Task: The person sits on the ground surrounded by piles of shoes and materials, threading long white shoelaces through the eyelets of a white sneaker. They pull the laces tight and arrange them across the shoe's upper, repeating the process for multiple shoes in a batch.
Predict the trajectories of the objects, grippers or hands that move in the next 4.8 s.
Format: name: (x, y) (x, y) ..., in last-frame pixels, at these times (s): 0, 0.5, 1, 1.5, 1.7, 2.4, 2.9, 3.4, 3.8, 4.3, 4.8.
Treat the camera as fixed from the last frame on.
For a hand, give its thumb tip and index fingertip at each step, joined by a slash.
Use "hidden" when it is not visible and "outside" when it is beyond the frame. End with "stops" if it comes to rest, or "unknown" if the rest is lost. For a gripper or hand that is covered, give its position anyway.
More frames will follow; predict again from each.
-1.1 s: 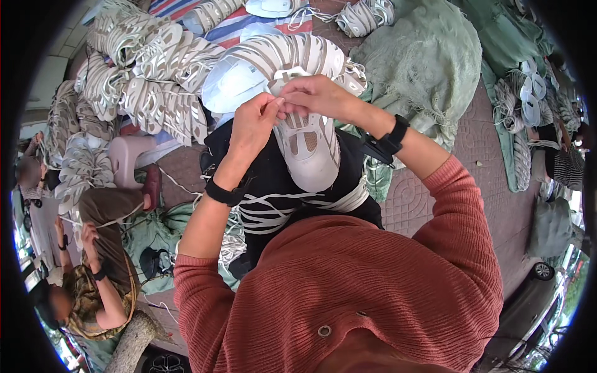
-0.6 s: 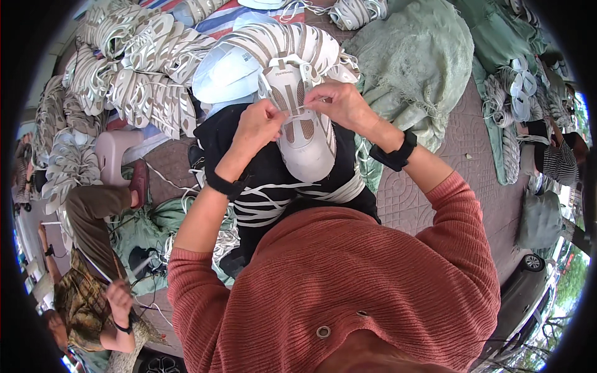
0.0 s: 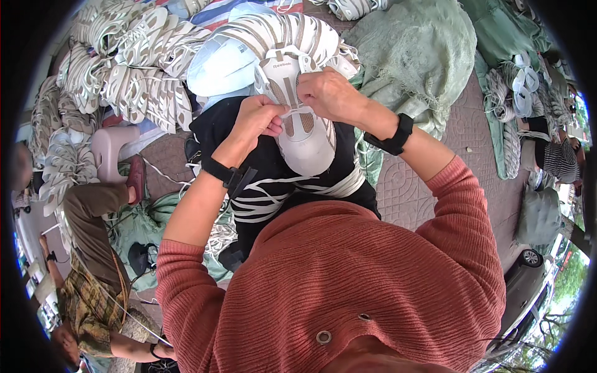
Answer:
white shoelace: (295, 110) (292, 105) (284, 95) (278, 86) (244, 97) (260, 94) (309, 94) (327, 75) (256, 94) (284, 93) (284, 68)
left hand: (289, 107)/(279, 112) (282, 107)/(272, 102) (277, 109)/(273, 106) (265, 101)/(268, 96) (173, 105)/(174, 101) (225, 90)/(224, 91) (104, 110)/(102, 107) (142, 46)/(149, 35) (231, 25)/(230, 36) (181, 55)/(181, 68) (232, 34)/(232, 42)
right hand: (308, 99)/(308, 99) (310, 101)/(307, 96) (296, 123)/(294, 107) (281, 101)/(279, 96) (280, 101)/(277, 98) (282, 102)/(285, 95) (453, 87)/(451, 87) (364, 40)/(353, 27) (263, 45)/(252, 34) outside (263, 6)/(269, 9)

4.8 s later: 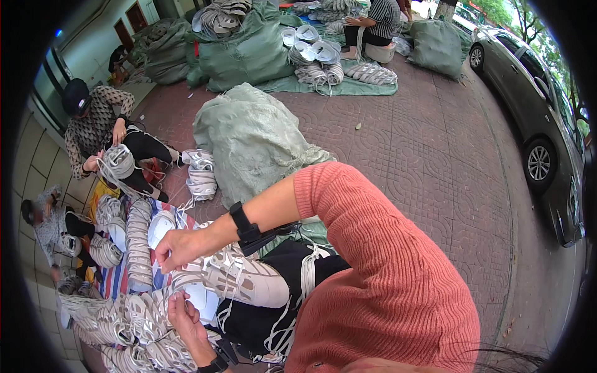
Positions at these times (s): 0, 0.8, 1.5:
left hand: (176, 293)/(181, 295) (168, 301)/(175, 302) (174, 280)/(174, 276)
right hand: (168, 278)/(170, 275) (194, 295)/(195, 291) (179, 276)/(178, 275)

